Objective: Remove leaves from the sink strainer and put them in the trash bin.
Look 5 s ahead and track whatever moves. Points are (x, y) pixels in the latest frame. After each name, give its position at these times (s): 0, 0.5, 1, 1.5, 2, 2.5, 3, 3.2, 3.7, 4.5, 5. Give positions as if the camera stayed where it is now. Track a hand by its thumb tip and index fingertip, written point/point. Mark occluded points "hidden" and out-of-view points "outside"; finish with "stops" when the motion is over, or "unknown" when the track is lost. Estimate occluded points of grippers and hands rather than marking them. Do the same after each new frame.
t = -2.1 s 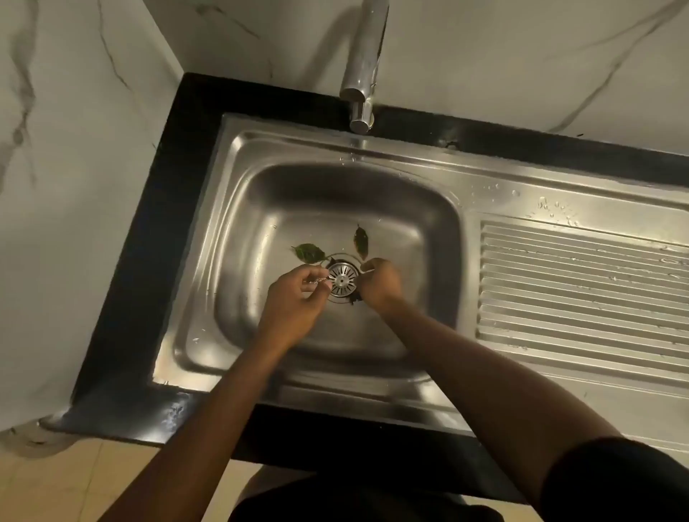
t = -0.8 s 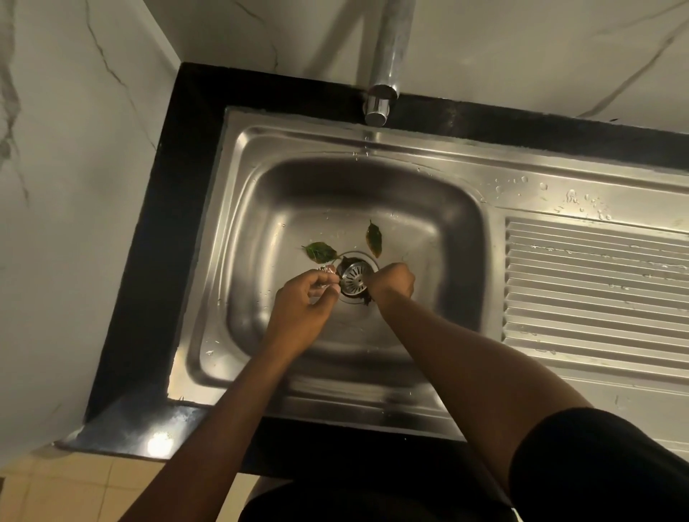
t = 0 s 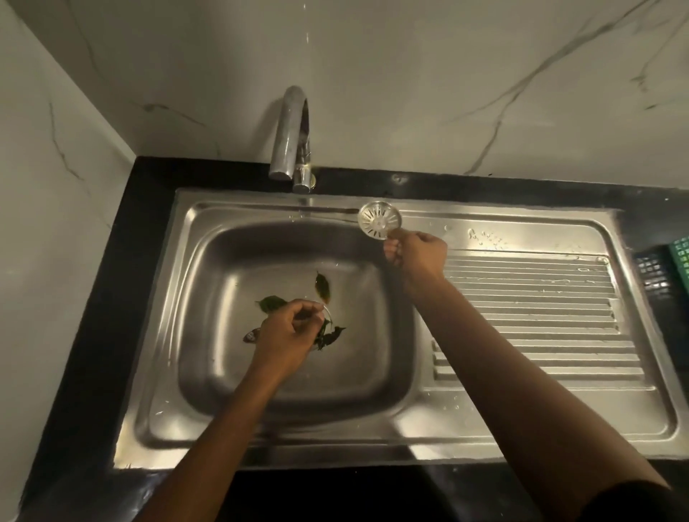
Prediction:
round metal sink strainer: (379, 220) (383, 190) stops
clump of green leaves: (326, 336) (326, 336) (326, 336) (326, 336) (283, 308) (286, 315) (289, 318) (287, 329) (288, 399) outside outside
brown printed wrapper: (252, 336) (252, 336) (263, 327) (273, 319) (277, 321) (280, 327) (284, 334) (284, 326) (251, 377) outside outside
left hand: (320, 314)/(325, 309) (320, 314)/(324, 310) (289, 312)/(293, 304) (284, 319)/(282, 303) (280, 325)/(280, 300) (278, 339)/(284, 312) (278, 330)/(278, 331) (270, 324)/(272, 328) (243, 383)/(239, 385) outside outside
right hand: (389, 239)/(391, 242) (385, 206)/(391, 211) (370, 242)/(367, 246) (313, 338)/(299, 306) (313, 340)/(300, 320) (312, 340)/(302, 336) (319, 318)/(317, 312) (320, 324)/(320, 318) (318, 362)/(320, 353) outside outside

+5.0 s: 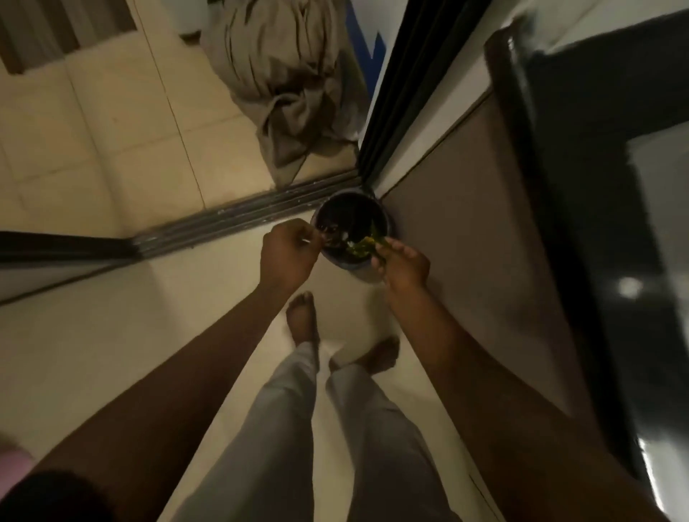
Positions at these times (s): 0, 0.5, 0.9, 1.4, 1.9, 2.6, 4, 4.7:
clump of green leaves: (366, 246) (357, 236) (354, 244) (354, 244) hidden hidden hidden hidden
left hand: (318, 235)/(315, 241) (334, 230)/(332, 230) (329, 238)/(330, 231) (369, 229)/(374, 213) outside outside outside outside
right hand: (374, 251)/(379, 244) (359, 238)/(363, 232) (364, 242)/(366, 232) (411, 251)/(413, 230) outside outside outside outside

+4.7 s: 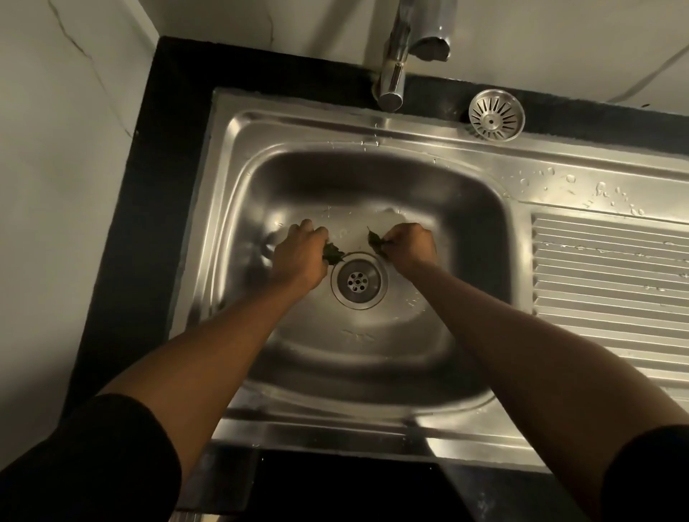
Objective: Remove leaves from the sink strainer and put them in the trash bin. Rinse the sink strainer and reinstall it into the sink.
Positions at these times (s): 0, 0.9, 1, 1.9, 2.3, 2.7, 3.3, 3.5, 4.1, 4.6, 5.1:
broad green leaf: (332, 254) (344, 309) (344, 344) outside outside (198, 474) hidden hidden hidden hidden hidden
narrow green-yellow leaf: (376, 241) (395, 314) (390, 339) outside (213, 500) (213, 463) hidden hidden hidden hidden hidden
left hand: (323, 260)/(324, 245) (341, 330)/(347, 322) (341, 365)/(350, 363) outside outside (195, 497)/(193, 499) outside outside outside outside (422, 381)/(420, 356)
right hand: (385, 244)/(383, 244) (405, 329)/(407, 321) (401, 352)/(405, 346) outside (213, 514)/(216, 496) (210, 469)/(213, 458) (196, 500)/(194, 491) outside outside outside (500, 384)/(493, 375)

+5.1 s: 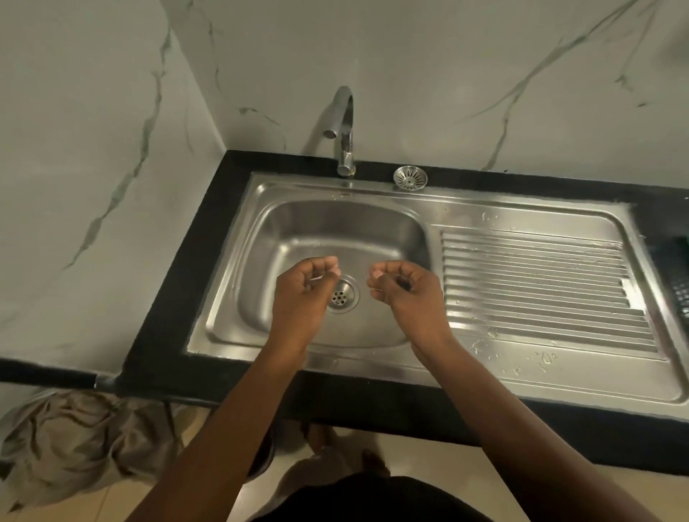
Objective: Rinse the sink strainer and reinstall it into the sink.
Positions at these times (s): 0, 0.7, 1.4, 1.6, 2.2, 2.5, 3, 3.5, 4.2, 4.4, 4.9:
round metal sink strainer: (410, 178) (410, 178) (409, 177) (409, 177) (372, 193) (357, 195) (348, 191) (335, 211) (336, 194) (346, 201) (322, 201)
left hand: (334, 269)/(335, 260) (372, 204)/(367, 193) (396, 180)/(388, 166) (397, 184)/(397, 173) (351, 174)/(350, 174) (351, 147)/(341, 161) (336, 162)/(334, 167) (320, 213)/(319, 221) (320, 208)/(321, 208) (328, 207)/(326, 208) (311, 216)/(312, 221)
right hand: (379, 278)/(375, 273) (411, 208)/(410, 205) (425, 185)/(432, 174) (423, 187)/(422, 177) (388, 200)/(387, 194) (374, 201)/(373, 196) (363, 195)/(363, 190) (352, 208)/(348, 205) (358, 190)/(350, 184) (365, 202)/(362, 195) (338, 192)/(331, 190)

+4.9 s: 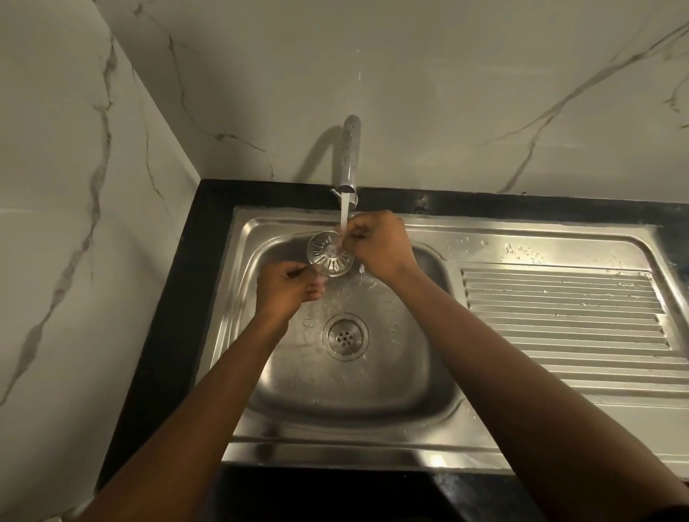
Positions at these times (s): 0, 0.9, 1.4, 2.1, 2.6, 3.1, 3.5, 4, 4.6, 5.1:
round metal sink strainer: (331, 254) (337, 261) (348, 253) (358, 261) (359, 287) (364, 273) (362, 271) (350, 299) (353, 317) (343, 334)
left hand: (316, 269)/(319, 274) (315, 273)/(322, 280) (335, 248)/(338, 248) (325, 251)/(331, 247) (320, 226)/(321, 215) (331, 215)/(339, 197) (333, 224)/(339, 201) (330, 303)/(335, 299) (325, 321)/(330, 315) (325, 340)/(330, 338)
right hand: (349, 242)/(342, 241) (356, 248)/(351, 239) (357, 269)/(353, 265) (365, 287)/(351, 284) (380, 292)/(376, 290) (384, 277)/(383, 286) (381, 268)/(370, 264) (367, 293)/(369, 296) (373, 316)/(370, 312) (362, 337)/(359, 329)

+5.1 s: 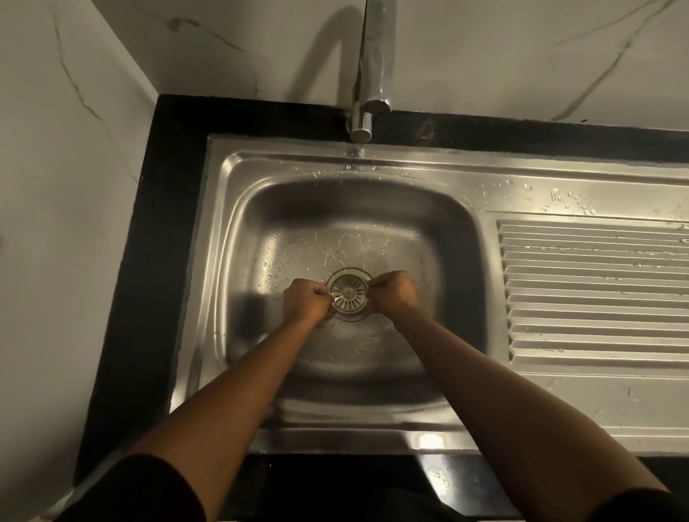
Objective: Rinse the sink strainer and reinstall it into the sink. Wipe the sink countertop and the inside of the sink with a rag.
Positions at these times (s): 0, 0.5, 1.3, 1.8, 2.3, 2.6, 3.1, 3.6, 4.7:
left hand: (329, 300)/(334, 299) (335, 300)/(335, 300) (346, 292)/(350, 293) (400, 318)/(408, 320) outside outside outside outside outside
right hand: (371, 297)/(367, 288) (378, 292)/(370, 288) (387, 305)/(376, 300) (435, 333)/(427, 313) outside outside outside outside outside

